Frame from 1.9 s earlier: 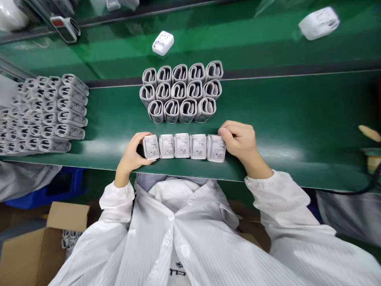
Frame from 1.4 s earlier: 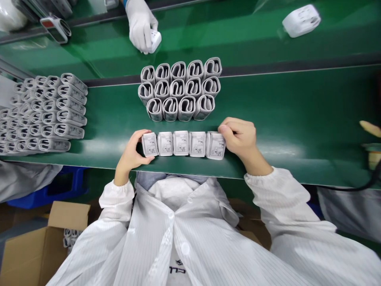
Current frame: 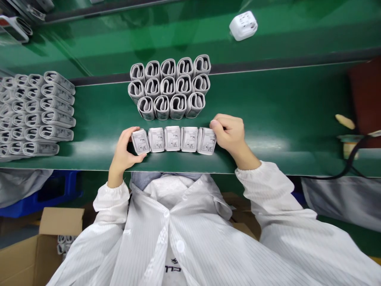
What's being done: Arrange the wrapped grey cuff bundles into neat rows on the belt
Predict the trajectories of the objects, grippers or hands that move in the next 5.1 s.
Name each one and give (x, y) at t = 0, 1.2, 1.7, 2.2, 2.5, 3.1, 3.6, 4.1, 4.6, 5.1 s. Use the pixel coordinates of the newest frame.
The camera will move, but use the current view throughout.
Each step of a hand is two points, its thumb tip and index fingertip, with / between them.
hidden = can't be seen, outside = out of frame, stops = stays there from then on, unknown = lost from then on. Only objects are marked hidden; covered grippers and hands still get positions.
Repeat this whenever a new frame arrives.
row of five grey cuffs: (173, 139) (173, 139) (173, 139) (173, 139) (173, 139) (173, 139) (173, 138) (166, 135) (146, 132) (151, 105)
block of fifteen grey cuffs: (169, 87) (169, 87) (169, 87) (169, 87) (169, 87) (169, 87) (169, 87) (169, 87) (175, 109) (188, 90)
left hand: (149, 154)/(137, 128) (149, 154)/(137, 127) (148, 153)/(137, 128) (149, 153)/(137, 127) (148, 153)/(137, 128) (148, 153)/(137, 127) (147, 152)/(138, 133) (165, 158)/(156, 143) (151, 139)/(132, 118) (154, 115)/(141, 85)
right hand: (210, 120)/(219, 134) (208, 120)/(219, 133) (210, 120)/(219, 134) (210, 120)/(219, 133) (210, 120)/(218, 134) (210, 120)/(218, 134) (210, 124)/(214, 136) (165, 87)/(167, 66) (184, 96)/(182, 82) (198, 97)/(204, 68)

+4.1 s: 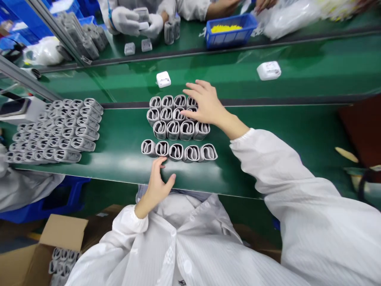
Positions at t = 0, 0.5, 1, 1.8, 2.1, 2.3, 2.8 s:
row of five grey cuffs: (176, 152) (158, 148) (165, 126) (166, 99) (155, 96) (152, 75) (157, 56)
block of fifteen grey cuffs: (178, 117) (186, 131) (197, 118) (198, 88) (184, 85) (177, 67) (176, 50)
left hand: (173, 173)/(167, 159) (163, 154)/(147, 135) (167, 134)/(158, 110) (166, 108)/(159, 88) (155, 102)/(149, 84) (153, 78)/(149, 62) (157, 53)/(158, 34)
right hand: (178, 113)/(180, 98) (194, 121)/(192, 109) (205, 123)/(211, 101) (208, 95)/(211, 79) (192, 90)/(197, 73) (186, 66)/(191, 51) (186, 43)/(190, 33)

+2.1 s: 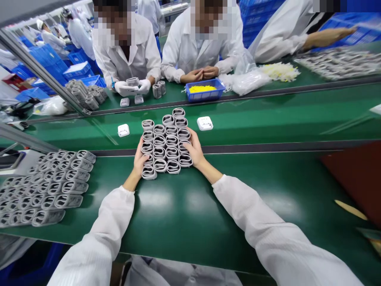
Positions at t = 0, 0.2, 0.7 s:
row of five grey cuffs: (148, 149) (145, 129) (151, 110)
block of fifteen grey cuffs: (172, 143) (167, 124) (166, 106)
left hand: (148, 154)/(143, 135) (147, 130)/(143, 116) (150, 107)/(151, 94)
right hand: (182, 143)/(185, 127) (175, 121)/(178, 109) (174, 100)/(177, 93)

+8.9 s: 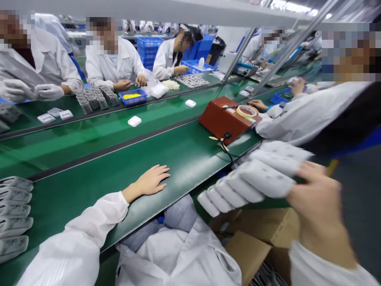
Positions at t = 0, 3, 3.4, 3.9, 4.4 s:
block of about twenty grey cuffs: (253, 179) (185, 139) stops
left hand: (165, 184)/(170, 176) (164, 173)/(167, 169) stops
right hand: (258, 160)/(249, 158) (291, 272)/(293, 278) (274, 270)/(283, 272) (272, 262)/(276, 266) (266, 248)/(278, 268)

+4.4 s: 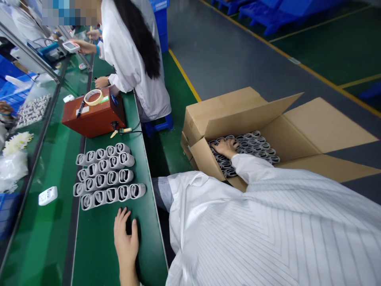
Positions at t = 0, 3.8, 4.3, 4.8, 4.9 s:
strip of three grey cuffs: hidden (103, 275) outside outside outside
left hand: (133, 219)/(131, 212) outside outside outside outside

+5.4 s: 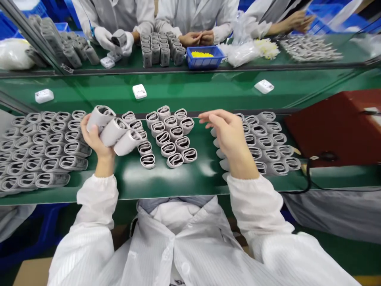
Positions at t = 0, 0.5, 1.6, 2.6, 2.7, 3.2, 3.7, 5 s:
strip of three grey cuffs: (114, 131) (213, 132) (213, 141) (209, 146) (211, 146) (206, 150) (203, 145) (210, 152)
left hand: (89, 121)/(93, 116) (174, 123)/(170, 111) (178, 144)/(180, 124) (179, 144)/(182, 126) (180, 143)/(181, 126) (180, 144)/(181, 126) (182, 142)/(185, 116) (184, 141)/(186, 123)
right hand: (206, 111)/(198, 116) (213, 140)/(224, 118) (216, 142)/(203, 142) (211, 152)/(218, 140) (217, 157)/(224, 140) (205, 159)/(208, 147) (208, 150)/(207, 140) (216, 157)/(215, 148)

